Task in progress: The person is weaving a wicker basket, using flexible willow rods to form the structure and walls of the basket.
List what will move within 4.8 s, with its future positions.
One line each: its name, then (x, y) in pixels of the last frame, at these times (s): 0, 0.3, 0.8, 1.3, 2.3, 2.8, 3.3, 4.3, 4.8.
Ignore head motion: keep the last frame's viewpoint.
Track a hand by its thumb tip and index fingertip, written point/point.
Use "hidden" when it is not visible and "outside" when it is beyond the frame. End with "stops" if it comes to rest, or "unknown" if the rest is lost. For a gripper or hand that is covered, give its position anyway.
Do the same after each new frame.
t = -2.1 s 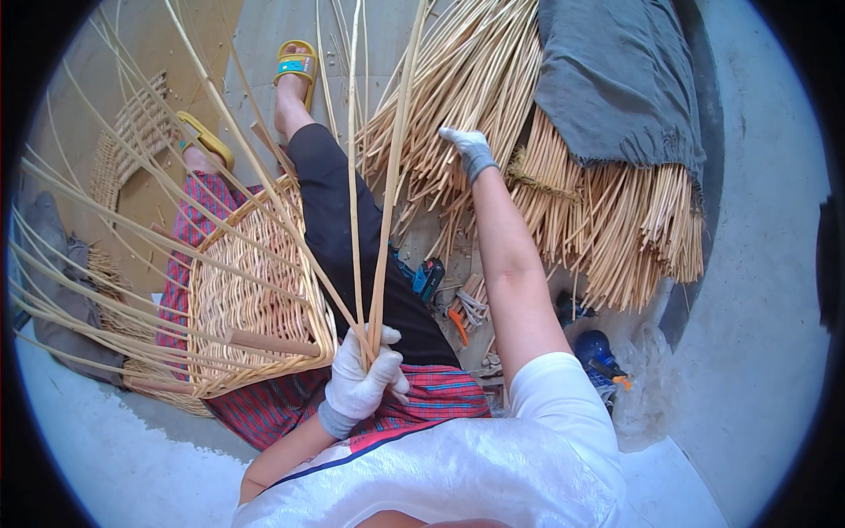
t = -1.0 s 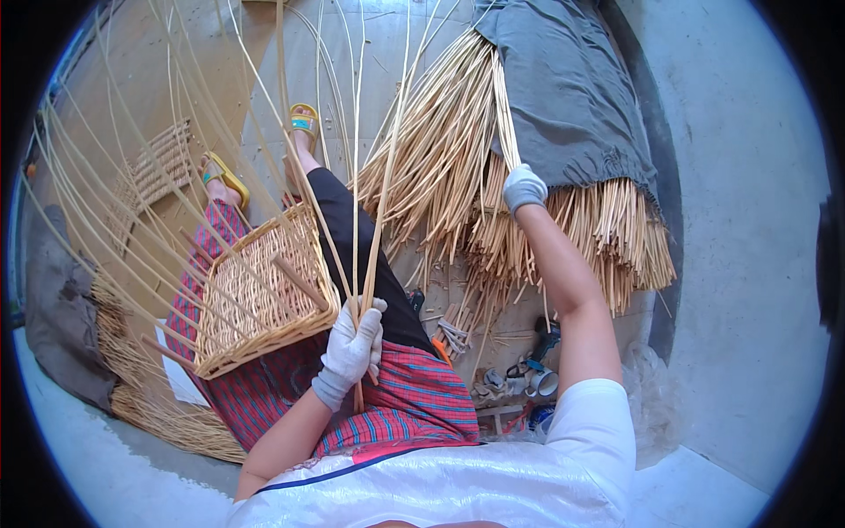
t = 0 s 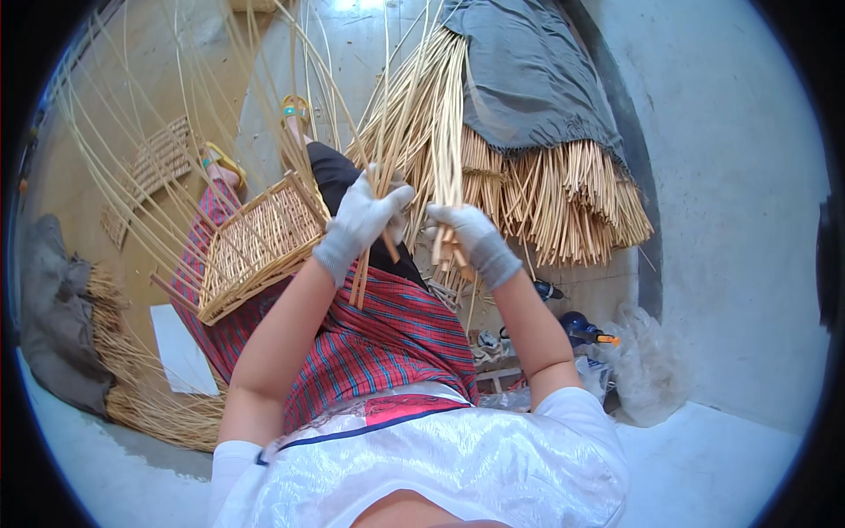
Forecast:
bundle of long willow rods: (379, 145) (394, 152) (386, 143) (377, 151) hidden hidden (34, 291) (49, 301) (142, 172)
small handful of willow rods: hidden hidden hidden hidden hidden (430, 129) (430, 119) (453, 122) (445, 197)
left hand: (408, 188)/(397, 182) (399, 193)/(388, 185) (400, 168)/(393, 170) (390, 192)/(385, 183) unknown
right hand: (430, 208)/(429, 214) (379, 238)/(389, 240) (378, 202)/(409, 208) (418, 160)/(409, 169) (418, 166)/(420, 167) (415, 163)/(415, 161) (432, 149)/(422, 152) (451, 160)/(444, 163) (419, 276)/(383, 262)

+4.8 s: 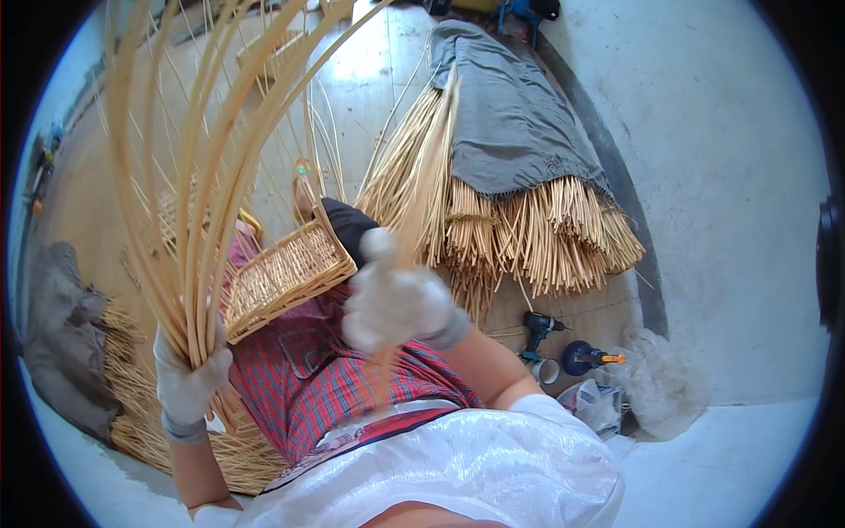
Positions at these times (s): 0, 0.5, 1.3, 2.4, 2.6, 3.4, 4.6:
bundle of long willow rods: (191, 198) (374, 272) (366, 359) stops
single thin willow rod: hidden hidden hidden (444, 214) (407, 191) (422, 197) (438, 157)
left hand: (217, 348)/(198, 303) (270, 378)/(264, 324) (249, 338)/(255, 322) (352, 260)/(308, 249) (347, 260)/(350, 259) (365, 258)/(359, 235) (355, 280)/(327, 232)
right hand: (406, 272)/(378, 261) (263, 412)/(254, 393) (370, 259)/(361, 242) (436, 208)/(429, 211) (396, 184)/(395, 188) (330, 210)/(314, 189) (427, 173)/(407, 188)

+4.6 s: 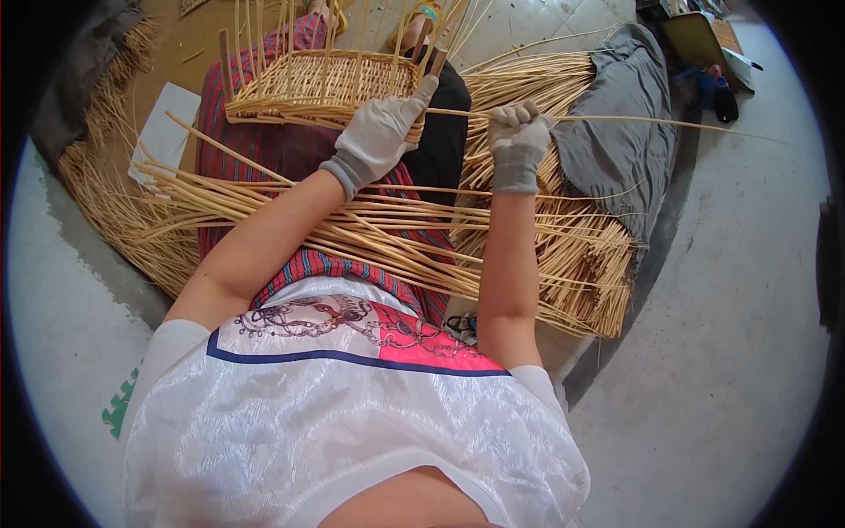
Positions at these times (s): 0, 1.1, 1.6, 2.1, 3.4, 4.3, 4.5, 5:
single thin willow rod: (581, 117) (266, 89) (473, 35) hidden hidden hidden hidden hidden
single thin willow rod: hidden hidden hidden (330, 99) (509, 110) (406, 10) (446, 39) (533, 122)
left hand: (411, 142)/(430, 78) (317, 67)/(332, 81) (476, 81)/(477, 56) (309, 145)/(314, 137) (321, 134)/(324, 111) (392, 98)/(390, 109) (385, 101)/(385, 106) (406, 102)/(382, 115)
right hand: (556, 118)/(531, 111) (394, 123)/(416, 117) (426, 95)/(429, 95) (337, 191)/(328, 189) (495, 138)/(500, 134) (417, 18)/outside (459, 71)/(483, 46) (509, 129)/(487, 125)

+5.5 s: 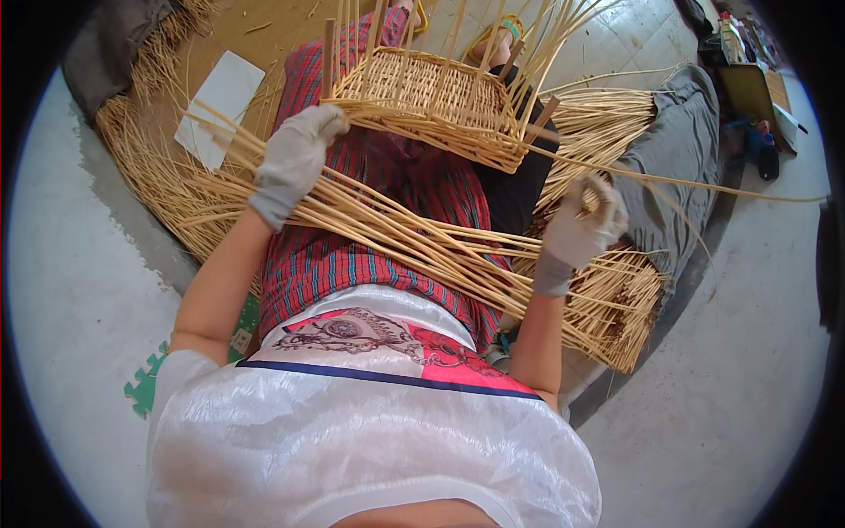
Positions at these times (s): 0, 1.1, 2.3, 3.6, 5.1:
bundle of long willow rods: (409, 242) (409, 242) (409, 242) (409, 242) (501, 202)
single thin willow rod: (594, 178) (610, 178) (550, 161) hidden hidden
left hand: (343, 139)/(352, 133) (407, 112)/(406, 75) (460, 108)/(444, 116) (452, 116)/(466, 69) (394, 221)/(416, 195)
right hand: (550, 178)/(560, 171) (633, 184)/(640, 175) (526, 160)/(530, 145) (470, 130)/(523, 92) (497, 274)/(493, 271)

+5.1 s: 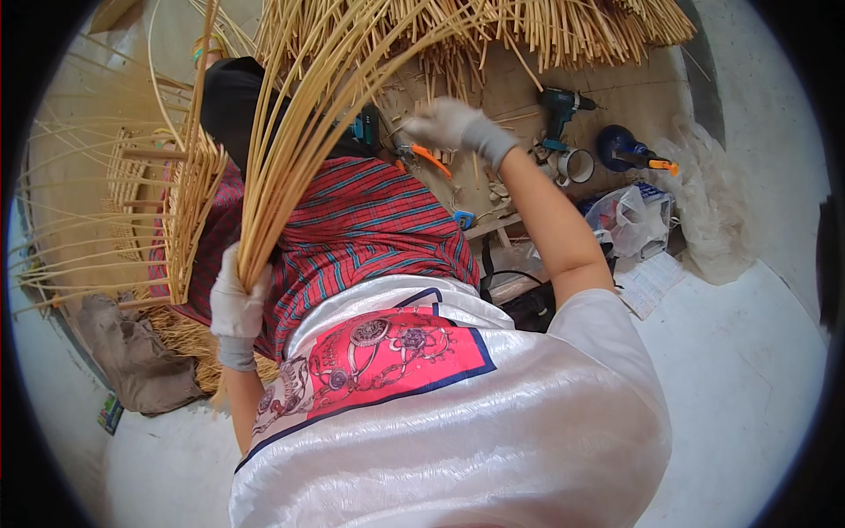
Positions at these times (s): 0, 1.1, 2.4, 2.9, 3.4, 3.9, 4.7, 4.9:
unfinished rectangular wicker basket: (182, 211) (182, 211) (182, 211) (182, 211) (183, 211) (184, 213) (182, 229) (184, 222)
bundle of long willow rods: (297, 132) (286, 255) stops
small white tape measure: hidden (239, 223) (152, 110) (144, 114) (154, 117) (178, 89) (305, 256) (305, 256)
left hand: (269, 270)/(252, 243) (213, 252)/(215, 229) (142, 280)/(136, 272) (142, 282)/(135, 270) (148, 282)/(165, 269) (147, 287)/(166, 272) (227, 178)/(171, 158) (236, 158)/(165, 149)
right hand: (417, 137)/(423, 133) (242, 268)/(218, 234) (166, 103)/(162, 116) (154, 105)/(156, 111) (162, 123)/(165, 99) (164, 118)/(174, 97) (187, 164)/(176, 154) (237, 38)/(239, 6)

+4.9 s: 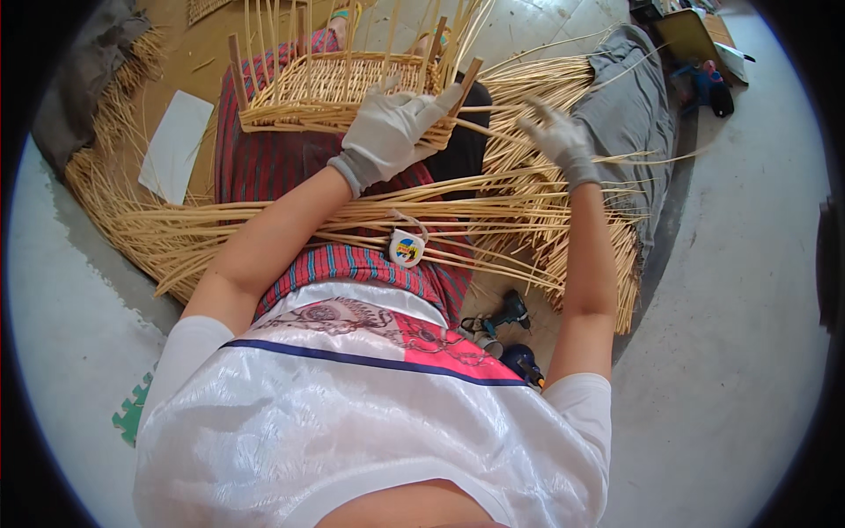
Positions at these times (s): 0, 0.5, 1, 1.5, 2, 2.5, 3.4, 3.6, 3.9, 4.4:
single thin willow rod: (568, 154) (603, 166) (246, 89) hidden hidden hidden hidden hidden hidden hidden
single thin willow rod: hidden hidden hidden hidden (456, 157) (391, 214) (509, 132) (527, 126) (364, 5) (521, 122)
left hand: (433, 143)/(458, 86) (428, 141)/(445, 87) (308, 78)/(327, 80) (401, 161)/(404, 140) (351, 163)/(348, 154) (311, 138)/(313, 122) (354, 139)/(341, 107) (354, 126)/(346, 122) (353, 103)/(346, 116) (361, 108)/(346, 118)
right hand: (517, 115)/(531, 102) (473, 142)/(461, 137) (423, 132)/(456, 113) (453, 105)/(467, 106) (424, 158)/(406, 140) (365, 197)/(342, 191) (461, 126)/(464, 128) (457, 119)/(463, 120) (353, 7)/outside (473, 117)/(443, 126)

